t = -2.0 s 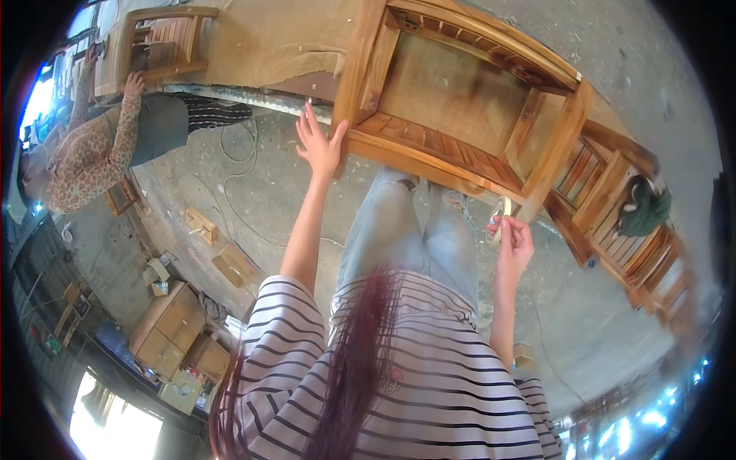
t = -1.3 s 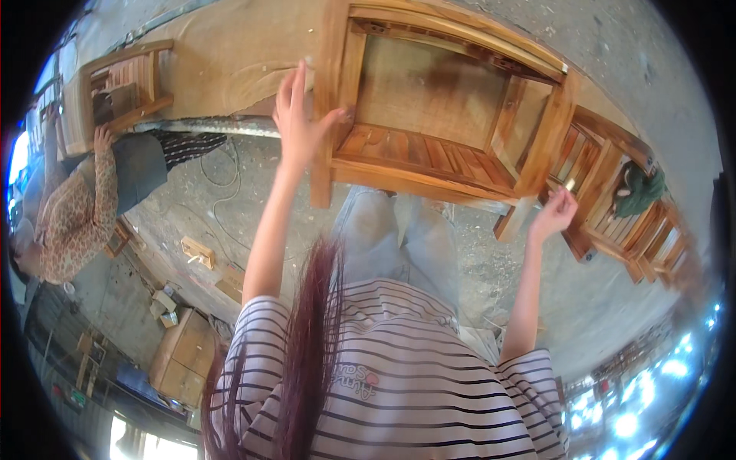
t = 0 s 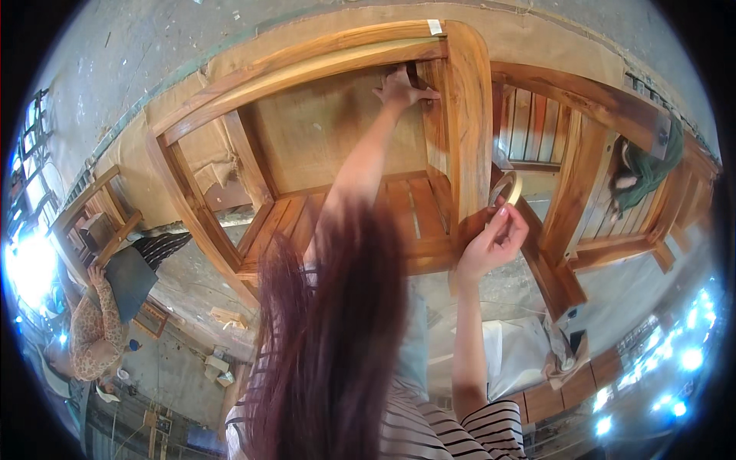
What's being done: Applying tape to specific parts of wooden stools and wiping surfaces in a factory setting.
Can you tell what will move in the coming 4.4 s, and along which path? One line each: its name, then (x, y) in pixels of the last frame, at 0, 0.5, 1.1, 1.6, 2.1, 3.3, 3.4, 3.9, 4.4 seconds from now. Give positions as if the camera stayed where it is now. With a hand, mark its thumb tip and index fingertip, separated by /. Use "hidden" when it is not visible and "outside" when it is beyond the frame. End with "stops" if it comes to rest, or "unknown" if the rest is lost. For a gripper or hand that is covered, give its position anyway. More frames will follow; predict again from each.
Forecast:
wooden stool with slatted shelf: (339, 155) (339, 155) (339, 155) (339, 155) (339, 155) (344, 141) stops
roll of masking tape: (506, 194) (422, 224) (302, 234) (313, 245) (364, 190) (299, 213) (297, 212) (320, 320) (361, 331)
left hand: (436, 99)/(405, 67) (395, 202)/(397, 168) (298, 262)/(292, 256) (198, 225)/(200, 221) (264, 200)/(259, 191) (189, 158)/(162, 142) (197, 186)/(171, 171) (303, 329)/(286, 314) (365, 341)/(362, 337)
right hand: (500, 211)/(505, 206) (421, 257)/(424, 235) (315, 255)/(312, 244) (318, 268)/(318, 266) (366, 208)/(366, 205) (302, 214)/(303, 201) (300, 219)/(302, 205) (332, 334)/(324, 321) (371, 341)/(360, 326)

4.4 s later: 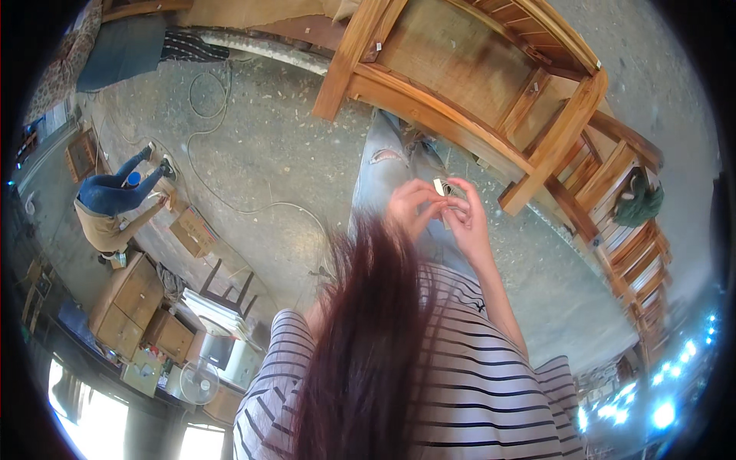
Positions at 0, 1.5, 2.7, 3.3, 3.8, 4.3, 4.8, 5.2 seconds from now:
wooden stool with slatted shelf: (460, 75) (460, 75) (480, 74) (481, 65) (489, 85) (501, 99) stops
roll of masking tape: (442, 191) (455, 220) hidden (513, 79) (533, 139) (548, 145) (576, 262) (553, 290)
left hand: (438, 205)/(439, 198) (367, 82)/(363, 80) (347, 170)/(349, 169) (319, 71)/(323, 63) (327, 116)/(337, 109) unknown
right hand: (445, 205)/(446, 185) (456, 220)/(455, 219) (377, 4)/(395, 8) (610, 71)/(558, 68) (616, 142)/(570, 123) (583, 149)/(576, 143) (583, 269)/(588, 259) (536, 313)/(558, 293)

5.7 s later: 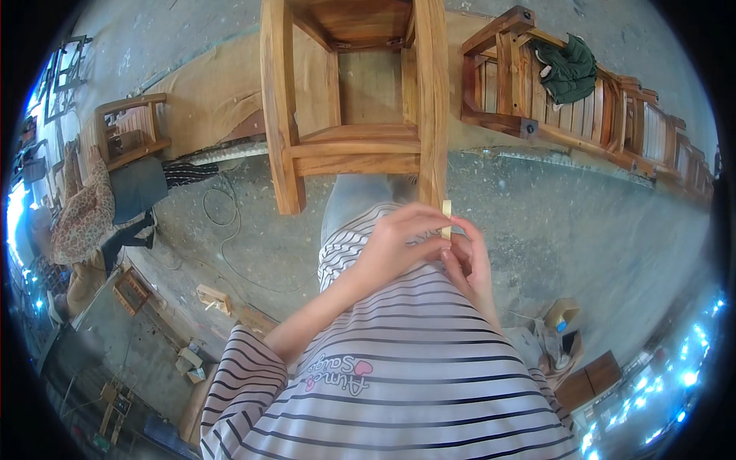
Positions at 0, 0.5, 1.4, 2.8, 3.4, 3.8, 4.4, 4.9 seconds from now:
wooden stool with slatted shelf: (357, 86) (357, 86) (357, 86) (369, 83) (387, 73) (384, 80) (315, 81) (370, 95)
roll of masking tape: (446, 221) (463, 218) (436, 215) (378, 137) (321, 69) (293, 67) (313, 50) (427, 70)
left hand: (443, 243)/(446, 230) (452, 247)/(452, 237) (423, 229)/(416, 228) (283, 135)/(220, 126) (297, 116)/(271, 73) (274, 96)/(263, 91) (305, 76)/(281, 61) (318, 67)/(293, 51)
right hand: (443, 252)/(451, 218) (461, 238)/(459, 231) (437, 231)/(438, 234) (384, 135)/(385, 129) (321, 52)/(322, 57) (315, 25)/(311, 43) outside/(333, 24) (445, 50)/(443, 57)

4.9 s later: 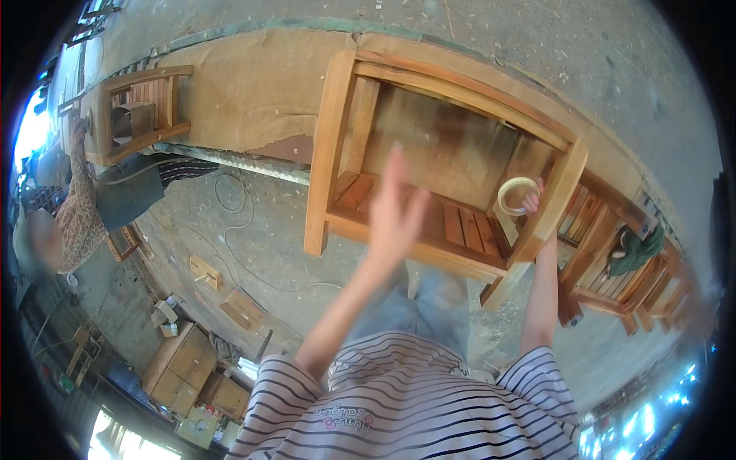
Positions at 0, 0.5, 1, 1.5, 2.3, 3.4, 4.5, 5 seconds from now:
wooden stool with slatted shelf: (437, 161) (439, 171) (441, 168) (434, 163) (436, 177) (441, 187) (444, 204) (444, 204)
roll of masking tape: (519, 195) hidden hidden hidden hidden (533, 280) (475, 317) (476, 331)
left hand: (421, 191)/(394, 148) (415, 103)/(405, 67) (391, 103)/(389, 73) (381, 63)/(370, 20) (395, 66)/(396, 55) (420, 113)/(432, 95) (477, 315)/(475, 314) (489, 239)/(487, 236)
right hand: (547, 184)/(541, 190) (566, 204)/(554, 204) (564, 208)/(559, 212) (565, 208)/(560, 214) (563, 209)/(560, 217) (534, 288)/(540, 280) (476, 318)/(474, 317) (478, 337)/(477, 334)

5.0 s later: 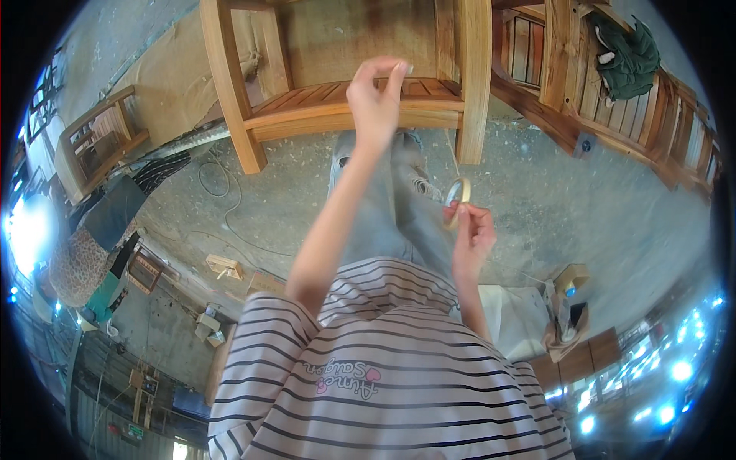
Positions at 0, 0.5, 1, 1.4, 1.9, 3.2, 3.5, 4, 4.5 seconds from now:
roll of masking tape: (458, 202) (468, 204) (470, 205) (474, 205) (480, 210) (477, 213) (480, 210) (471, 193) (423, 187)
left hand: (407, 67)/(406, 66) (460, 87)/(459, 84) (458, 86)/(453, 76) (474, 90)/(470, 92) (473, 75)/(450, 65) (443, 44)/(454, 57) (437, 45)/(437, 53) (472, 75)/(455, 60) (427, 195)/(431, 176)
right hand: (463, 209)/(462, 207) (477, 205)/(474, 204) (479, 208)/(476, 206) (484, 207)/(482, 205) (490, 212)/(488, 209) (487, 215)/(486, 212) (492, 212)/(490, 209) (484, 198)/(483, 192) (432, 192)/(435, 172)

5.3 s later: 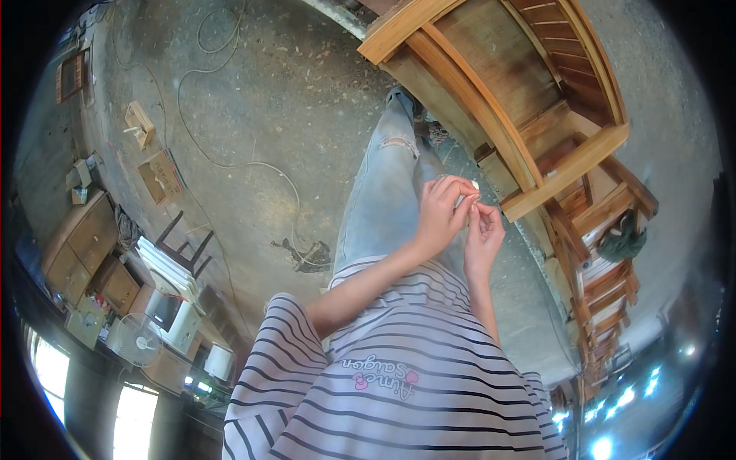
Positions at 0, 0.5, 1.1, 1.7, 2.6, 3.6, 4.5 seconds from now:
roll of masking tape: (473, 191) (479, 183) (470, 214) (483, 208) (484, 216) (477, 228) (481, 229)
left hand: (472, 201)/(472, 196) (484, 199)/(480, 194) (481, 203)/(481, 195) (486, 196)/(489, 185) (485, 207)/(483, 202) (485, 207)/(486, 195) (482, 218)/(496, 209)
right hand: (473, 207)/(471, 207) (482, 201)/(486, 189) (481, 208)/(480, 208) (488, 204)/(486, 202) (487, 215)/(489, 217) (481, 224)/(480, 228) (481, 231)/(481, 234)

